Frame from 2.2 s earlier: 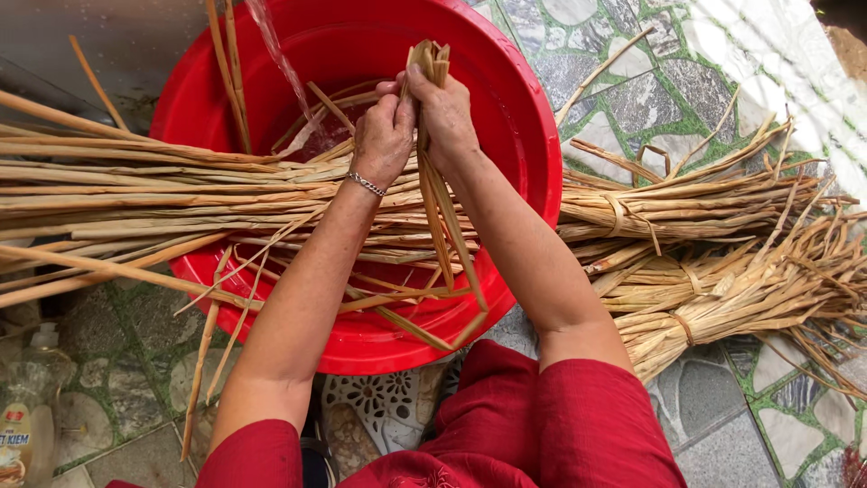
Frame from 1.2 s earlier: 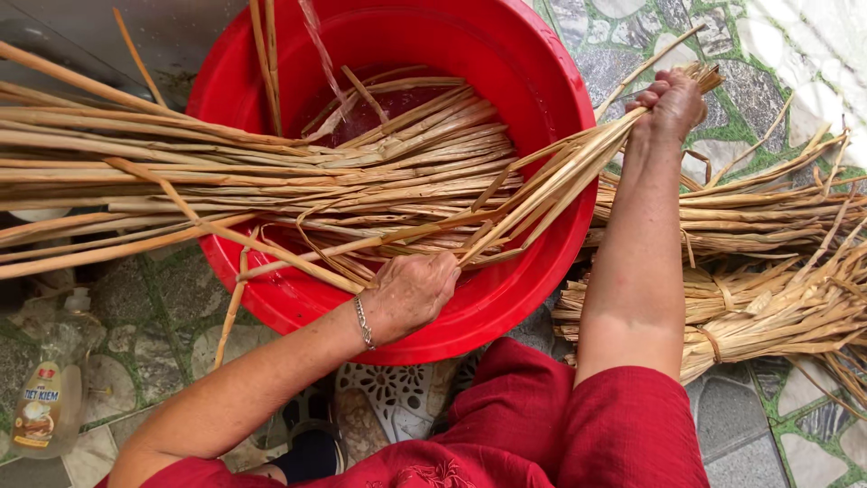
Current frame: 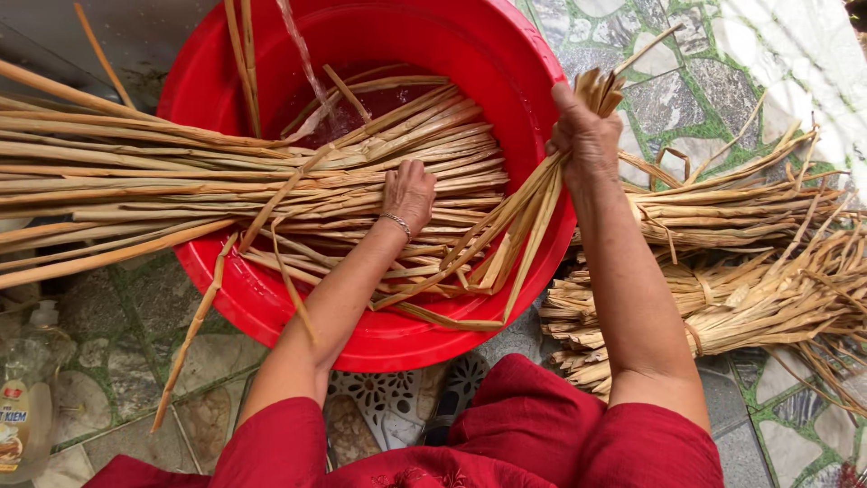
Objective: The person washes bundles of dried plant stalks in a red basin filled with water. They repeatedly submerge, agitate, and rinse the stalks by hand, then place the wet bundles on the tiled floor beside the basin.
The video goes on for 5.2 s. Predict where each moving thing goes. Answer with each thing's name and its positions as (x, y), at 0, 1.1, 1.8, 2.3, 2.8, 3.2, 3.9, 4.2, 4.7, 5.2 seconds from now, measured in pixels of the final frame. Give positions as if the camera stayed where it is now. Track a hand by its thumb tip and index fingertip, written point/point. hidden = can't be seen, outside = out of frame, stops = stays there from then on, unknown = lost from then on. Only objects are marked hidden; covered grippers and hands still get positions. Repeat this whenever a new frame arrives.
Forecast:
bunch of dried stalks: (535, 197) (491, 162) (573, 178) (584, 169) (507, 197) (488, 175) (489, 175) (531, 152) (584, 172) (476, 185)
left hand: (428, 192)/(428, 191) (487, 126)/(479, 131) (454, 289)/(444, 287) (365, 262)/(372, 255) (405, 161)/(406, 157) (424, 167)/(429, 168) (482, 122)/(471, 127) (479, 194)/(472, 205) (396, 269)/(387, 277) (379, 254)/(379, 179)
right hand: (564, 89)/(572, 100) (516, 40)/(507, 51) (686, 98)/(695, 97) (679, 62)/(672, 71) (514, 95)/(523, 96) (486, 83)/(482, 88) (499, 57)/(497, 66) (593, 44)/(589, 49) (720, 77)/(712, 82) (437, 102)/(446, 93)

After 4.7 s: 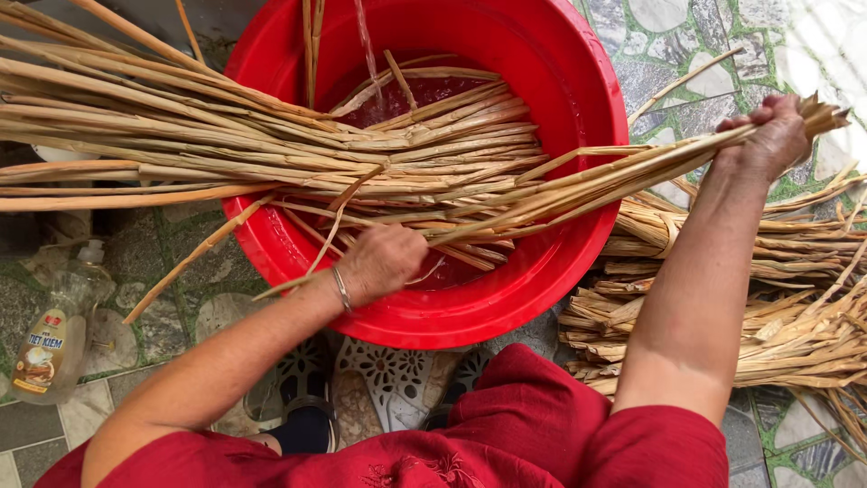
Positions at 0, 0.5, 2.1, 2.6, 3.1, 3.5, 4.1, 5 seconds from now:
bunch of dried stalks: (623, 176) (509, 173) (559, 34) outside (24, 187) (180, 335) stops
large bundle of long dried stalks: (298, 156) (298, 153) (355, 109) stops
left hand: (420, 246)/(410, 252) (405, 230)/(415, 157) (513, 180)/(514, 149) outside outside (79, 431)/(3, 385) (396, 254)/(392, 246) (491, 187)/(495, 187)
right hand: (783, 96)/(774, 100) (485, 86)/(496, 77) unknown

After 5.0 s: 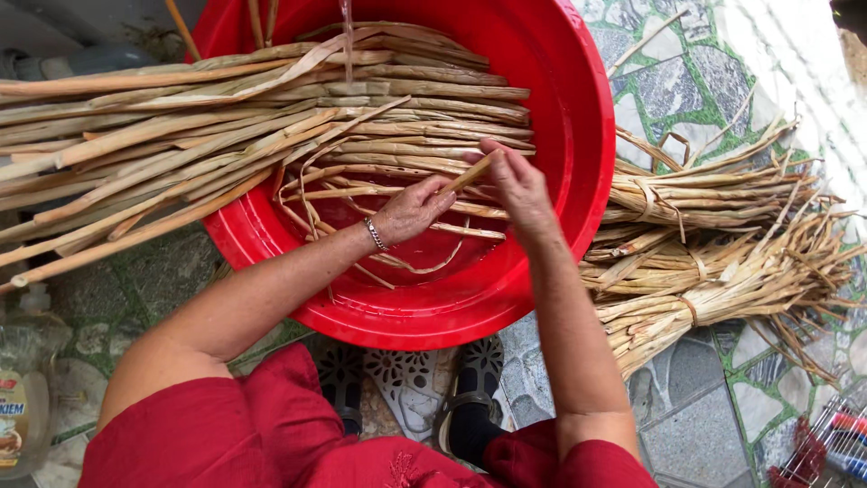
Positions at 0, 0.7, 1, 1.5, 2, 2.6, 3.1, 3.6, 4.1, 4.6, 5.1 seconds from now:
bunch of dried stalks: (463, 179) (554, 134) (574, 150) (609, 219) (577, 219) (485, 261) (486, 226) (473, 190) (585, 195) (585, 228) (552, 259)
left hand: (452, 192)/(456, 188) (552, 140)/(536, 164) (543, 178)/(525, 189) (520, 262)/(500, 261) (412, 240)/(394, 242) (476, 208)/(464, 218) (490, 176)/(483, 190) (493, 159)/(482, 171) (505, 237)/(492, 237) (430, 282)/(412, 283) (425, 211)/(425, 205)
right hand: (505, 146)/(495, 131) (596, 91)/(567, 102) (675, 66)/(660, 83) (803, 157)/(799, 158) (816, 181)/(807, 185) (559, 178)/(542, 178) (520, 155)/(506, 152) (542, 104)/(525, 112) (768, 118)/(749, 120) (830, 179)/(816, 179) (671, 150)/(648, 162)

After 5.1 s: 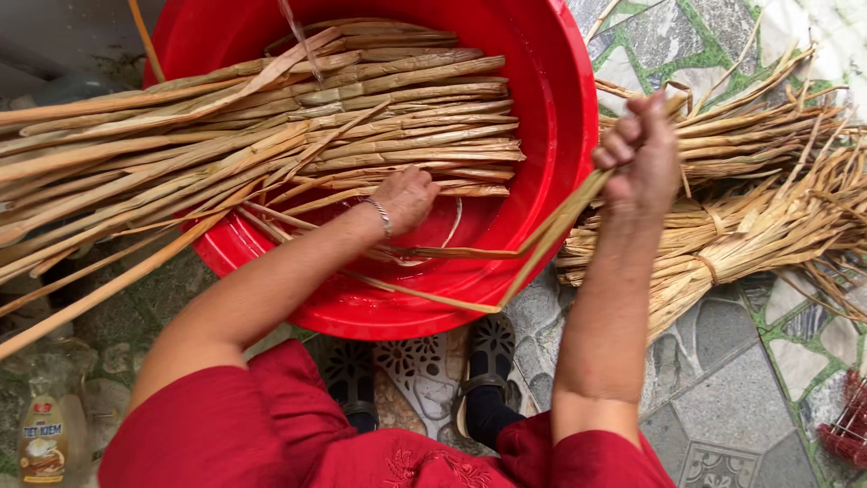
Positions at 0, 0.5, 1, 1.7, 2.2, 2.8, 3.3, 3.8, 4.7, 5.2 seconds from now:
bunch of dried stalks: (555, 228) (498, 241) (482, 205) (526, 164) (584, 181) (558, 231) (522, 239) (483, 214) (488, 194) (544, 143)
left hand: (423, 198)/(422, 193) (429, 157)/(427, 160) (489, 131)/(485, 136) (489, 185)/(477, 185) (435, 250)/(425, 248) (409, 189)/(412, 185) (430, 187)/(427, 182) (471, 146)/(467, 151) (510, 116)/(501, 126) (514, 152)/(502, 161)
right hand: (667, 94)/(643, 111) (551, 122)/(533, 131) (524, 106)/(503, 100) (621, 60)/(611, 62) (791, 83)/(780, 79) (624, 88)/(610, 107) (551, 130)/(547, 132) (518, 105)/(506, 103) (553, 52)/(535, 56) (625, 17)/(621, 27)

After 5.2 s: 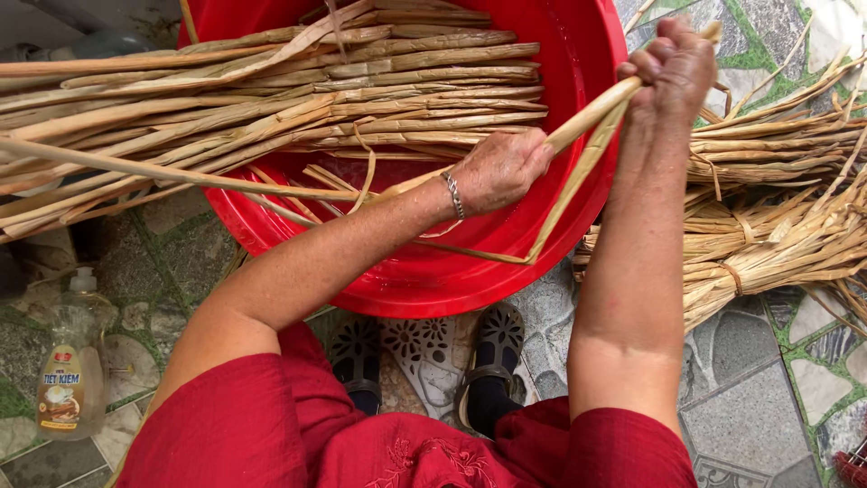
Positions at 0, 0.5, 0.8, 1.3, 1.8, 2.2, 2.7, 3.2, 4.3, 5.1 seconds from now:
bunch of dried stalks: (580, 142) (622, 160) (615, 173) (512, 203) (500, 214) (484, 200) (519, 174) (573, 136) (541, 138) (429, 188)
left hand: (549, 149)/(535, 157) (499, 219)/(485, 218) (427, 225)/(419, 226) (441, 166)/(451, 152) (451, 132)/(447, 132) (502, 138)/(494, 140) (536, 130)/(523, 124) (536, 183)/(524, 186) (371, 216)/(413, 139) (381, 142)/(373, 97)
right hand: (676, 19)/(671, 29) (858, 52)/(846, 53) outside/(860, 87) (599, 91)/(578, 103) (550, 118)/(537, 126) (526, 111)/(509, 108) (586, 82)/(573, 86) (706, 56)/(693, 55) (588, 23)/(593, 20) (429, 137)/(431, 139)

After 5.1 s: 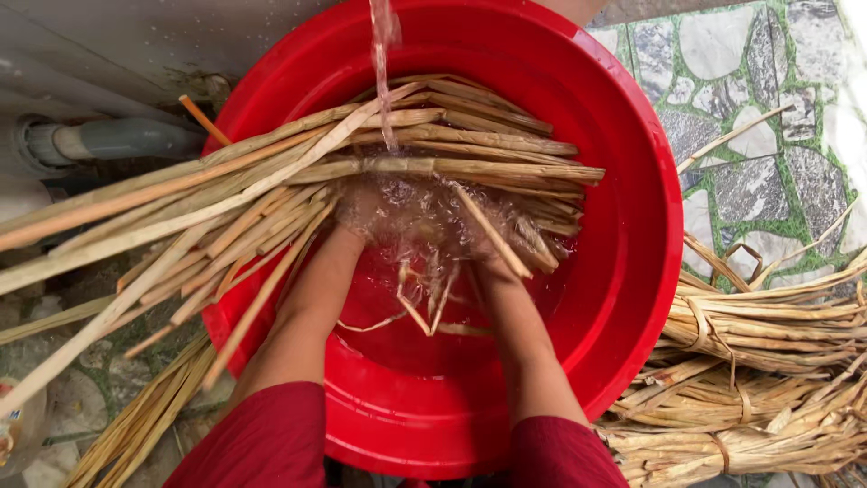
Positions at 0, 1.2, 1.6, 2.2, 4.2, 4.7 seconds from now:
bunch of dried stalks: (440, 264) (671, 106) (666, 124) outside outside outside
left hand: (399, 205)/(401, 158) (437, 278)/(448, 228) (430, 258)/(423, 265) outside unknown
right hand: (451, 213)/(453, 215) outside outside (313, 351)/(284, 329) (441, 286)/(443, 275) (443, 284)/(445, 271)

